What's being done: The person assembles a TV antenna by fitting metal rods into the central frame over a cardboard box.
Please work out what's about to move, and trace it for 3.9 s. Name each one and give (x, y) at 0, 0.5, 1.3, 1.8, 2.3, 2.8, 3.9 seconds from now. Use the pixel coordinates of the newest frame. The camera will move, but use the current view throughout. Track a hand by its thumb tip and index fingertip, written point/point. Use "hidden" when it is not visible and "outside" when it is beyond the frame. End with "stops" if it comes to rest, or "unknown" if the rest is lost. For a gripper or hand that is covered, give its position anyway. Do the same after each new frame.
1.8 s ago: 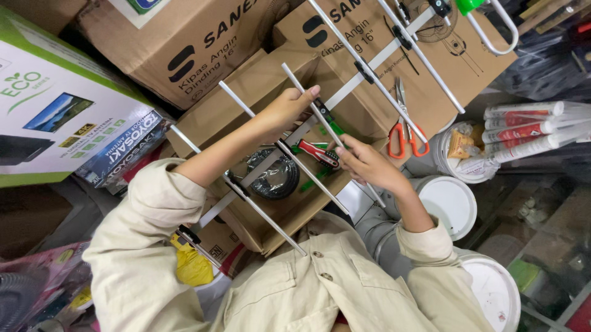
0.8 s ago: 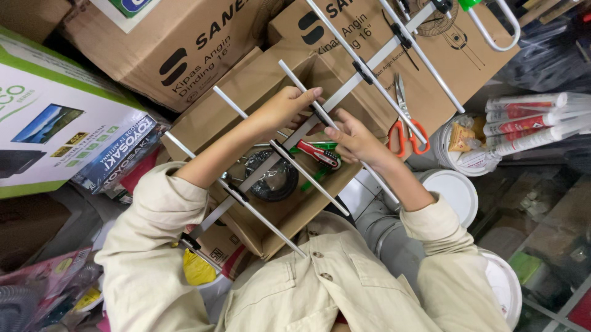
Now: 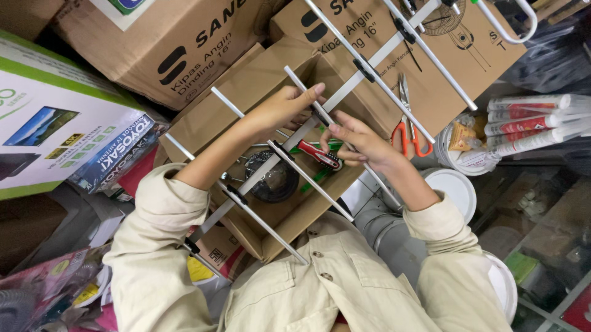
left hand: (319, 87)/(321, 103) (326, 97)/(319, 118) (317, 88)/(322, 111) (319, 81)/(307, 67) (350, 91)/(322, 95) (343, 86)/(318, 94) (319, 72)/(306, 69)
right hand: (334, 128)/(319, 110) (335, 131)/(322, 113) (331, 130)/(323, 125) (325, 112)/(331, 120) (320, 116)/(320, 114) (319, 118)/(320, 110) (342, 150)/(337, 131)

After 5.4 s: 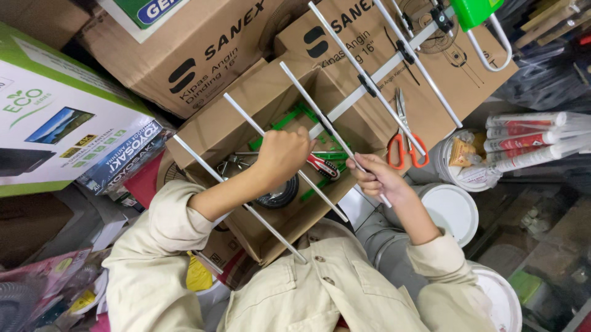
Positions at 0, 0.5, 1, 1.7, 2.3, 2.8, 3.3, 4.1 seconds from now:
silver metal rod: (335, 135) (335, 132) (327, 123) (324, 118) (319, 111) stops
right hand: (360, 154)/(355, 167) (352, 163)/(350, 154) (354, 167)/(356, 151) (352, 161)/(355, 150) (353, 161)/(349, 148) (360, 155)/(348, 163) (348, 157)/(350, 149) (335, 206)/(345, 186)

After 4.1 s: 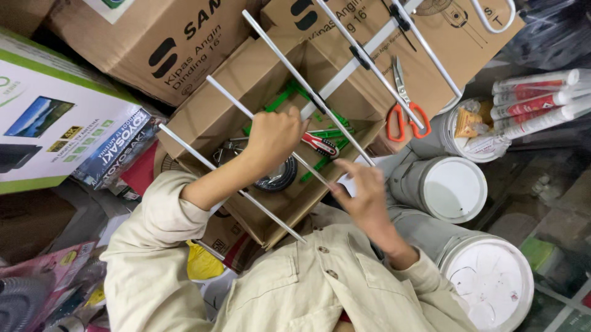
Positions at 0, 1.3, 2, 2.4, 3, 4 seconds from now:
TV antenna frame with rods and green housing: (340, 77) (305, 104) (307, 94) (329, 82) (329, 81) (305, 94)
silver metal rod: (308, 89) (288, 118) (292, 108) (311, 99) (309, 99) (287, 117)
left hand: (310, 121)/(290, 124) (264, 149)/(254, 158) (248, 164)/(241, 154) (241, 179)/(236, 171) (247, 179)/(235, 172) (225, 197)/(216, 185)
right hand: (331, 186)/(340, 164) (332, 168)/(335, 164) (336, 156)/(339, 154) (316, 179)/(328, 157) (303, 189)/(303, 175) (357, 148)/(364, 135)

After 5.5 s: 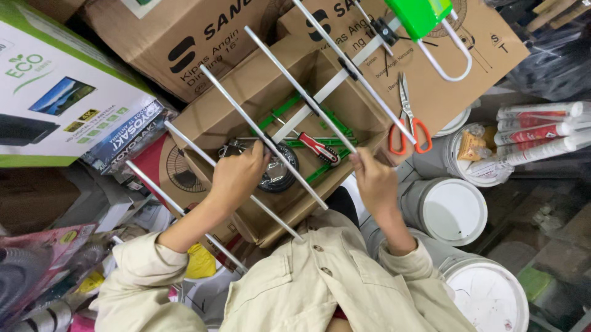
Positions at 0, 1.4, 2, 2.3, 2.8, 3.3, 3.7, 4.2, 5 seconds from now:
TV antenna frame with rods and green housing: (293, 123) (293, 130) (320, 91) (326, 84) (323, 75) (326, 75) (321, 58) (320, 64) (326, 84)
silver metal rod: (268, 140) (267, 142) (293, 103) (298, 95) (299, 90) (303, 91) (298, 74) (297, 79) (299, 94)
left hand: (269, 159)/(255, 156) (272, 162)/(258, 160) (293, 122)/(276, 119) (299, 114)/(284, 111) (300, 104)/(283, 103) (300, 103)/(285, 100) (295, 90)/(278, 88) (296, 94)/(281, 92) (295, 127)/(288, 90)
right hand: (353, 159)/(357, 156) (395, 132)/(398, 128) (381, 53)/(395, 31) (387, 20)/(388, 17) (358, 141)/(380, 111) (356, 152)/(352, 140) (347, 133)/(341, 130) (323, 120)/(325, 121) (348, 150)/(344, 144)

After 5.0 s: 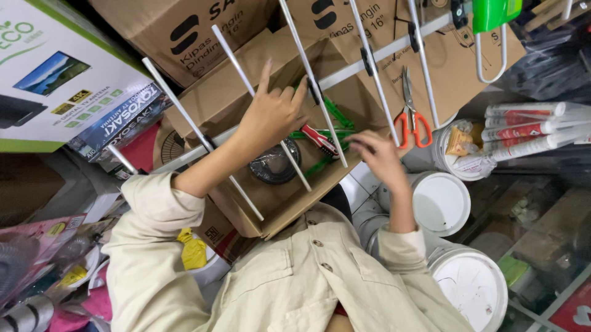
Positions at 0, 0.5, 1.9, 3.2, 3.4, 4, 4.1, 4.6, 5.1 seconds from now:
TV antenna frame with rods and green housing: (341, 76) (348, 74) (314, 70) (301, 79) (299, 75) (297, 69) (297, 70) (324, 59) (317, 90)
silver metal rod: (313, 84) (321, 83) (296, 91) (295, 92) (296, 88) (294, 81) (295, 82) (332, 58) (318, 94)
left hand: (305, 119)/(302, 80) (305, 98)/(305, 82) (282, 185)/(263, 123) (261, 144)/(252, 129) (258, 134)/(248, 131) (257, 126)/(249, 130) (258, 129)/(251, 132) (320, 110)/(305, 96) (283, 140)/(281, 136)
right hand: (355, 145)/(351, 138) (372, 146)/(363, 145) (381, 38)/(372, 67) (326, 115)/(309, 89) (318, 107)/(296, 93) (308, 95)/(289, 80) (305, 92)/(289, 78) (322, 56)/(320, 55) (304, 96)/(304, 94)

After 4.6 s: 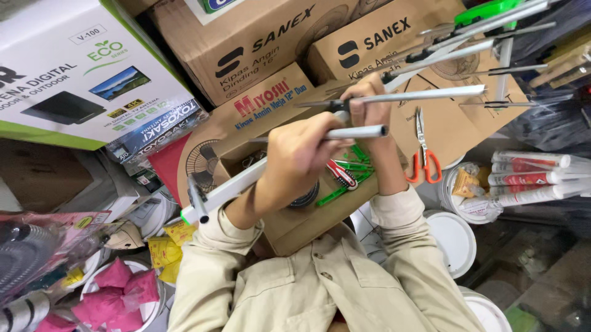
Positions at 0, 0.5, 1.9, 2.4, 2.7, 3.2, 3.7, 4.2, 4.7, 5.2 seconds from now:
TV antenna frame with rods and green housing: (356, 101) (346, 125) (339, 148) (338, 147) (336, 145) (341, 150) stops
silver metal rod: (360, 101) (344, 129) (332, 160) (331, 156) (330, 154) (337, 160) stops
small green end cap: hidden hidden hidden hidden (397, 189) (388, 177) (379, 173) stops
left hand: (351, 143)/(339, 130) (315, 164)/(313, 161) (283, 202)/(288, 192) (292, 202)/(291, 197) (290, 201)/(298, 193) (287, 203)/(299, 196) stops
right hand: (352, 98)/(349, 96) (333, 129)/(331, 127) (374, 187)/(349, 169) (390, 179)/(366, 154) (396, 194)/(400, 180) (391, 178)/(394, 174) (380, 171)/(385, 172) (378, 176)/(386, 172) (395, 175)/(358, 180) (385, 168)/(372, 184)

